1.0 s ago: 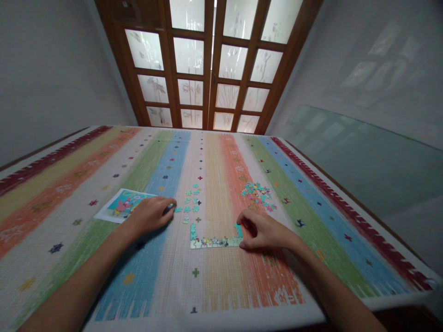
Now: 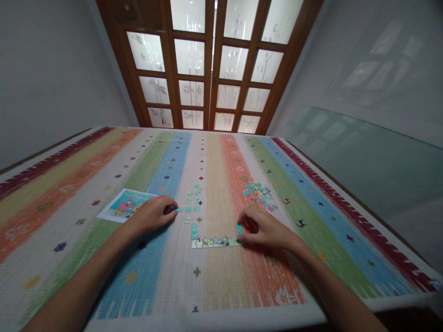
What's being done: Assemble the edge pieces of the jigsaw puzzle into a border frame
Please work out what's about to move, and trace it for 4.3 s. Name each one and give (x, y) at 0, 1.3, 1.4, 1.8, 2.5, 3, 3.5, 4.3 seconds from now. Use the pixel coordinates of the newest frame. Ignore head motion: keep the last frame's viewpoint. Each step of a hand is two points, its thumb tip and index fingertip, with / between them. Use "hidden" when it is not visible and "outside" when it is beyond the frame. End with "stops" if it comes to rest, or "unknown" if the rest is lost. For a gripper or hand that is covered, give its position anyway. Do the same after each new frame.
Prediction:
turquoise puzzle edge piece: (180, 209) (223, 233) (229, 225) (239, 219) stops
left hand: (175, 211)/(176, 212) (215, 238)/(218, 241) (213, 240)/(218, 242) (211, 251)/(222, 245) (210, 251)/(222, 245) (211, 252)/(222, 244) (211, 252)/(223, 245) (190, 226)/(189, 232)
right hand: (239, 237)/(241, 227) (225, 231)/(227, 235) (231, 224)/(233, 229) (241, 215)/(243, 220) (239, 216)/(241, 221) (239, 220)/(239, 220) stops

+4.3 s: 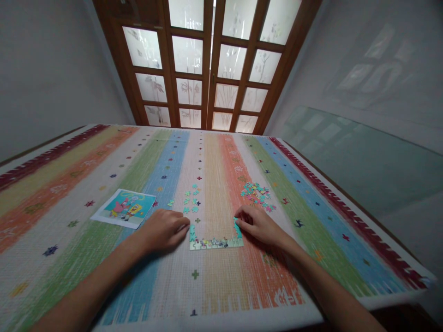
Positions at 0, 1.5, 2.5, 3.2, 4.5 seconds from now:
left hand: (188, 227)/(187, 234) (189, 216)/(187, 220) (192, 219)/(190, 223) (193, 221)/(192, 223) (192, 224)/(189, 226)

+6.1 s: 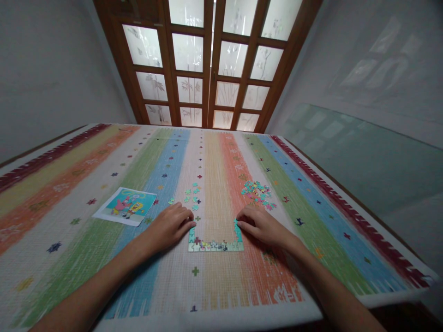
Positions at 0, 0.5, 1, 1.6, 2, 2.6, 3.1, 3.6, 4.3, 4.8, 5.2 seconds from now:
turquoise puzzle edge piece: (195, 185) (195, 185) (195, 185) (195, 185) (195, 185) (195, 185) (195, 185) (194, 185) (198, 182) (232, 214) (231, 220)
left hand: (195, 223)/(191, 224) (195, 221)/(192, 224) (162, 191)/(163, 196) (154, 192)/(160, 190) (165, 194)/(168, 195) (189, 207)/(192, 201) (192, 191)/(193, 187) (193, 185)/(191, 187) (199, 184)/(198, 183) (230, 213)/(231, 211) (230, 221)/(228, 218)
right hand: (239, 223)/(238, 225) (240, 223)/(238, 225) (243, 220)/(239, 223) (242, 220)/(240, 224) (241, 221)/(239, 224) (239, 223)/(237, 225) (239, 222)/(237, 225) (242, 217)/(241, 222) (239, 219)/(239, 223) (237, 217)/(231, 211) (232, 222)/(230, 218)

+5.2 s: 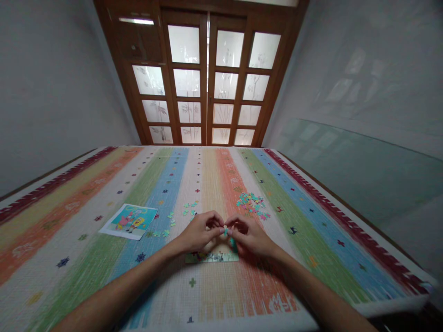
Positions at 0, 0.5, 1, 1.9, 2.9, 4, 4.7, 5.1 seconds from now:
left hand: (225, 231)/(223, 229) (194, 233)/(198, 232) (190, 246)/(190, 239) (193, 254)/(189, 242) (190, 261)/(193, 237) (191, 264)/(192, 238) (191, 245)/(191, 237) (190, 242)/(192, 233)
right hand: (226, 232)/(225, 229) (233, 226)/(231, 228) (233, 227)/(230, 228) (234, 228)/(232, 230) (236, 269)/(223, 228) (240, 268)/(224, 230) (234, 266)/(225, 229) (229, 245)/(227, 232)

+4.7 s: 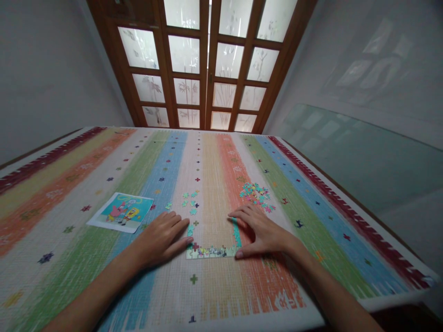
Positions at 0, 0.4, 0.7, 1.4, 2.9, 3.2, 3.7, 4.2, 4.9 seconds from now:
turquoise puzzle edge piece: hidden hidden hidden hidden (155, 227) (159, 229) (188, 220) (190, 222) (191, 222)
left hand: (191, 239)/(190, 230) (190, 236)/(192, 225) (188, 237)/(195, 218) (188, 238)/(196, 217) (148, 231)/(152, 228) (156, 232)/(153, 234) (188, 222)/(189, 221) stops
right hand: (237, 260)/(228, 221) (232, 239)/(230, 225) (232, 231)/(231, 222) (235, 224)/(232, 222) stops

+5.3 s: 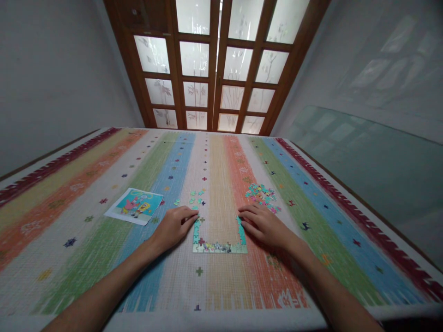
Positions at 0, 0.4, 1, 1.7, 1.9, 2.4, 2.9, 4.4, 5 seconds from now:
left hand: (197, 217)/(200, 217) (196, 216)/(199, 217) (196, 216)/(198, 219) (197, 216)/(199, 219) (197, 217)/(198, 219) (198, 217)/(198, 219) (197, 216)/(198, 217) (193, 252)/(202, 217) (194, 252)/(202, 217)
right hand: (242, 222)/(237, 221) (242, 222)/(237, 221) (242, 222)/(238, 222) (242, 223)/(237, 222) (242, 223)/(238, 223) (242, 223)/(237, 222) (243, 223)/(237, 220) (247, 257)/(233, 214) (245, 255)/(233, 213)

